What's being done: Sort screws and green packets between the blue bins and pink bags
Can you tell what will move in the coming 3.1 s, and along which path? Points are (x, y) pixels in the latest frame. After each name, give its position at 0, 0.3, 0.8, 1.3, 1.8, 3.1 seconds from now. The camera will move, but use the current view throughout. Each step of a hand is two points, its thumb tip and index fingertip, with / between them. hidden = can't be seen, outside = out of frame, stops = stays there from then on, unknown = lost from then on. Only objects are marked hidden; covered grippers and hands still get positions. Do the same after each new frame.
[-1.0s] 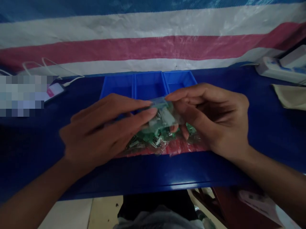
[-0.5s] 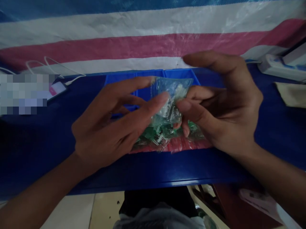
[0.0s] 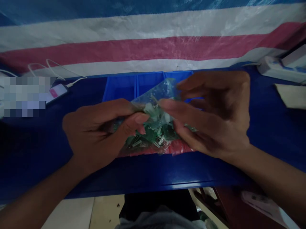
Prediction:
small clear green packet of screws: (157, 105) (170, 114) (171, 122) (157, 109) (183, 87) (177, 99)
left hand: (147, 114)/(148, 123) (151, 117)/(165, 118) (160, 123)/(161, 117) (153, 108)/(145, 125) (120, 81)/(128, 88) (137, 107)/(143, 105)
right hand: (168, 116)/(161, 109) (176, 121)/(163, 107) (177, 111)/(171, 106) (173, 131)/(160, 101) (187, 83)/(183, 77) (158, 145)/(149, 129)

